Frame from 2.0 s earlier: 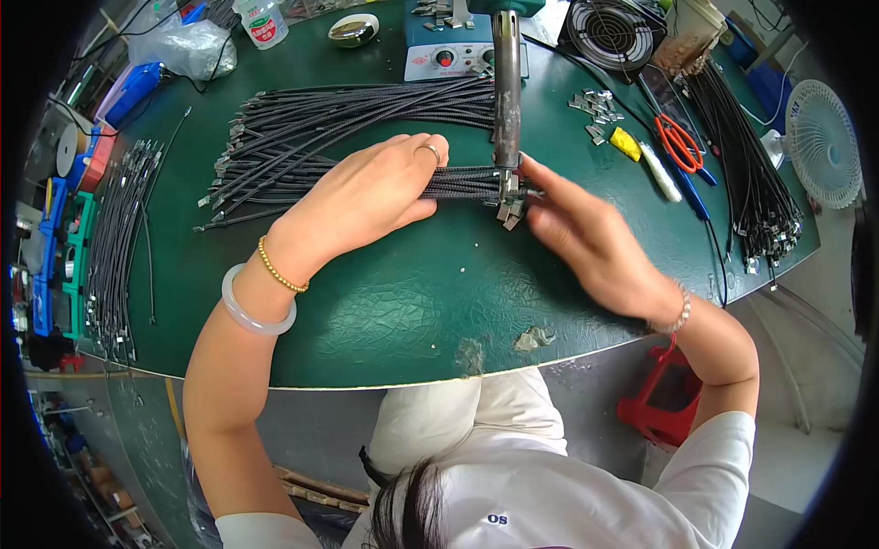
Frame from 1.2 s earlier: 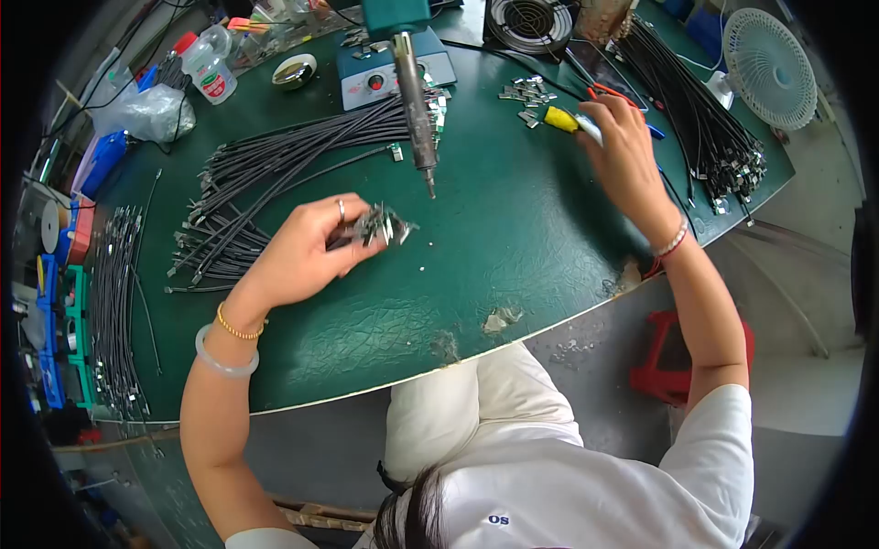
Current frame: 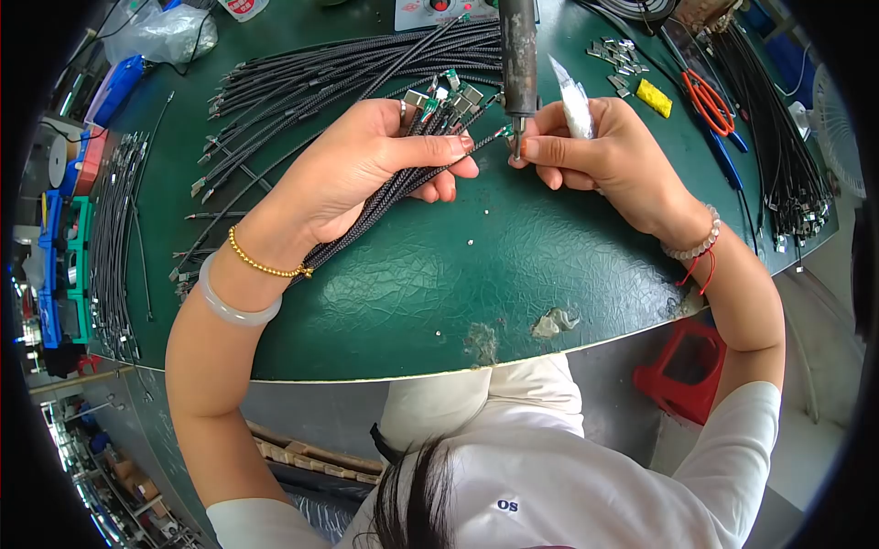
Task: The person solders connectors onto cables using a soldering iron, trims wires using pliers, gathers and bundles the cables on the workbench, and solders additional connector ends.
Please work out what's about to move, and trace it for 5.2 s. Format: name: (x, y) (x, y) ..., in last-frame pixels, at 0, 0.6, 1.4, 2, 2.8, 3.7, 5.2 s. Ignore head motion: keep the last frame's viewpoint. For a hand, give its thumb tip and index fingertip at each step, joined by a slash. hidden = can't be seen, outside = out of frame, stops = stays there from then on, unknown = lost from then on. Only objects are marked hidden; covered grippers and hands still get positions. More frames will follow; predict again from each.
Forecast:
bundle of black braided cables: (336, 239) (337, 251) (332, 256) (323, 254) (331, 254) stops
craft knife with white wrapped handle: (575, 107) (574, 116) (586, 122) (580, 120) (578, 131) (574, 123) (562, 130)
left hand: (470, 139)/(465, 148) (465, 160)/(460, 155) (465, 171)/(457, 166) (465, 162)/(454, 162) (461, 159)/(454, 159) (473, 174)/(471, 163) (475, 171)/(469, 152)
right hand: (523, 138)/(524, 148) (523, 137)/(518, 117) (528, 140)/(521, 147) (529, 136)/(509, 136) (518, 161)/(506, 155) (520, 146)/(513, 150) (509, 164)/(509, 133)

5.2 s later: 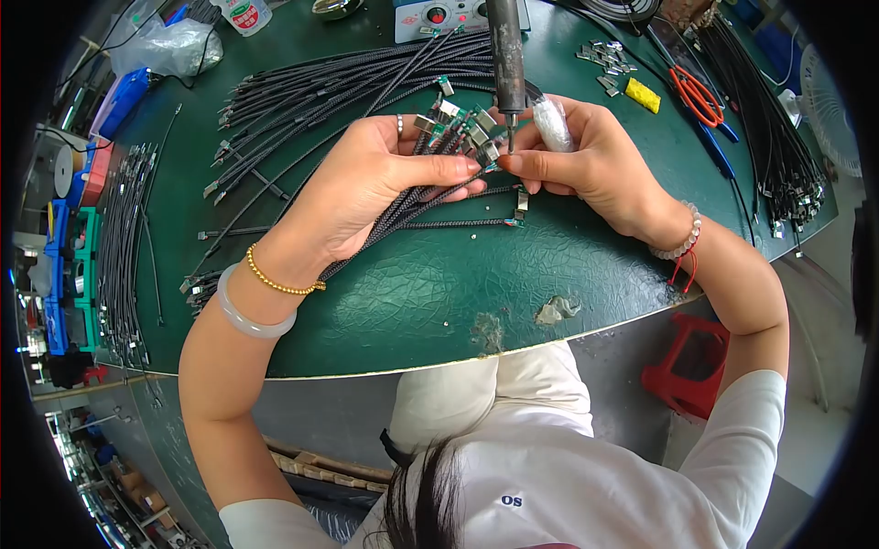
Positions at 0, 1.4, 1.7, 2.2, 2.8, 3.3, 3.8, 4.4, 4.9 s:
left hand: (476, 166)/(470, 151) (466, 160)/(465, 151) (465, 160)/(464, 153) (469, 173)/(470, 155) (476, 176)/(467, 155) (470, 168)/(466, 160) (482, 187)/(478, 156) (467, 160)/(462, 153) (461, 156)/(460, 146)
right hand: (507, 160)/(506, 133) (515, 145)/(508, 140) (513, 142)/(508, 150) (517, 136)/(508, 139) (505, 165)/(503, 166) (505, 168)/(501, 163) (507, 147)/(505, 137) (506, 165)/(508, 161) (505, 163)/(510, 162)

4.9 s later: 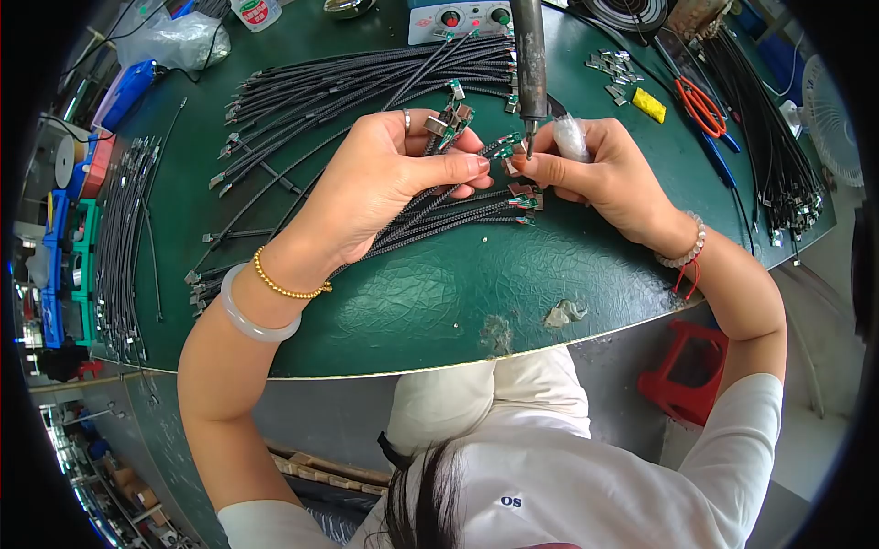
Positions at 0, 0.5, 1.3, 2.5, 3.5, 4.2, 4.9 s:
craft knife with white wrapped handle: (570, 139) (569, 136) (576, 125) (580, 120) (581, 128) (573, 135) (570, 131)
left hand: (478, 159)/(476, 149) (480, 160)/(474, 154) (488, 173)/(481, 160) (486, 175)/(477, 154) (486, 170)/(484, 157) (487, 160)/(484, 153) (490, 181)/(488, 154)
right hand: (520, 168)/(523, 168) (524, 160)/(521, 166) (532, 143)/(521, 143) (534, 140)/(529, 137) (535, 143)/(524, 154) (531, 160)/(518, 146) (526, 154)/(516, 154)

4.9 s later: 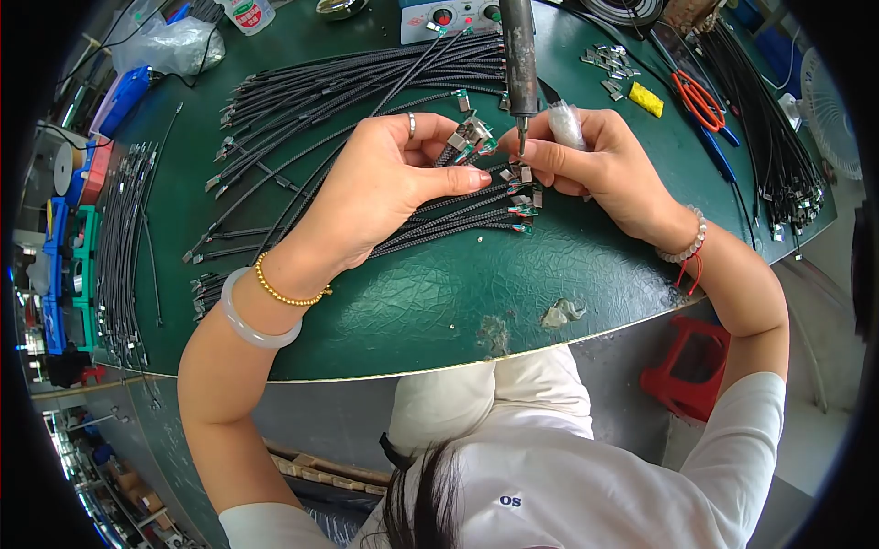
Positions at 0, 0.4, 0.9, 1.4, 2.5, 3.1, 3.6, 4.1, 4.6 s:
left hand: (484, 180)/(482, 152) (491, 182)/(480, 147) (474, 159)/(465, 145) (479, 178)/(480, 152) (478, 168)/(476, 151) (480, 167)/(479, 149) (490, 188)/(486, 157) (493, 184)/(479, 148) (483, 165)/(468, 148)

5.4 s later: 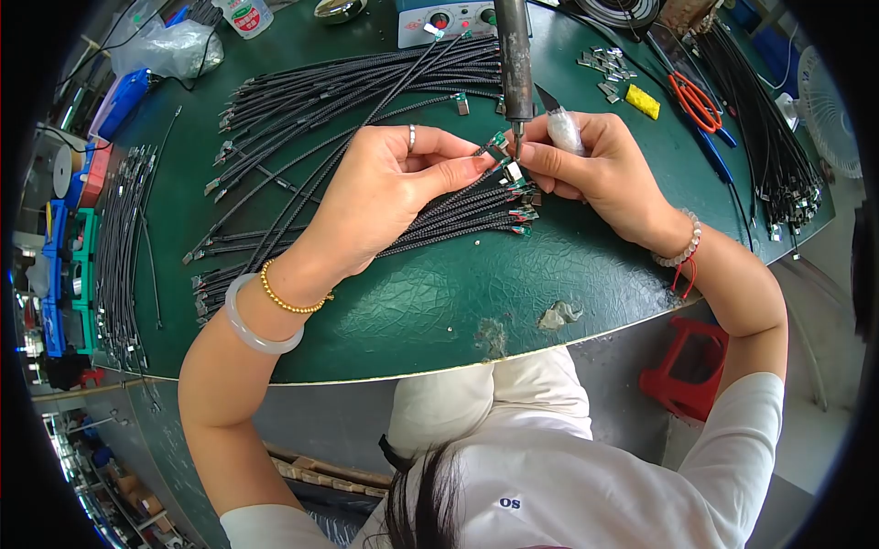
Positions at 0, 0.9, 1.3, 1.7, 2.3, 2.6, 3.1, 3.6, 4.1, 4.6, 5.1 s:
bundle of black braided cables: (356, 239) (358, 240) (360, 240) (359, 240) (360, 239) (361, 239) (359, 237) (361, 235) (363, 238) (362, 236) (387, 236)
craft knife with white wrapped handle: (563, 132) (554, 145) (539, 153) (539, 154) (537, 155) (536, 156) (561, 128) (566, 188) (560, 186) (572, 181) (725, 112)
right hand: (521, 151)/(511, 150) (539, 155)/(544, 144) (545, 162)/(540, 142) (553, 160)/(544, 143) unknown

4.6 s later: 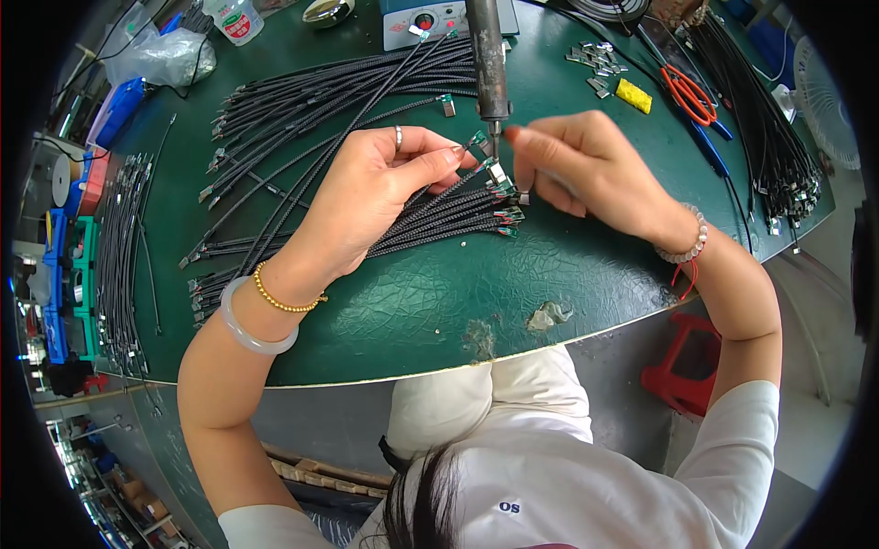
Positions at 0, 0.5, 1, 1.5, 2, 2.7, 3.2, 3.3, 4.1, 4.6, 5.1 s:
bundle of black braided cables: (347, 240) (365, 240) (350, 241) (345, 244) (341, 244) (342, 243) (341, 244) (342, 243) (346, 245) (343, 252) (350, 296)
craft knife with white wrapped handle: (556, 178) (719, 104) (719, 91) (637, 187) (619, 183) (615, 186) (645, 128) (653, 108) (575, 105) (589, 85) (590, 67)
orange-handled cutting pliers: (684, 91) (684, 91) (685, 85) (581, 164) (561, 165) (553, 163) (598, 112) (607, 96) (637, 103) hidden hidden
left hand: (453, 156)/(467, 162) (454, 157)/(465, 164) (453, 161)/(470, 165) (451, 158)/(467, 162) (449, 161)/(462, 164) (451, 164)/(460, 166) (448, 156)/(463, 157) (450, 158)/(464, 156) (465, 183)/(470, 170) (461, 240)/(450, 180) (360, 185)/(342, 136)
right hand: (520, 126)/(540, 182) (708, 102)/(706, 93) (703, 102)/(701, 85) (598, 175)/(610, 155) (574, 182)/(595, 162) (575, 184)/(596, 163) (609, 130)/(632, 119) (624, 113)/(641, 104) (532, 115)/(532, 121) (565, 85)/(567, 73) (564, 68)/(570, 62)

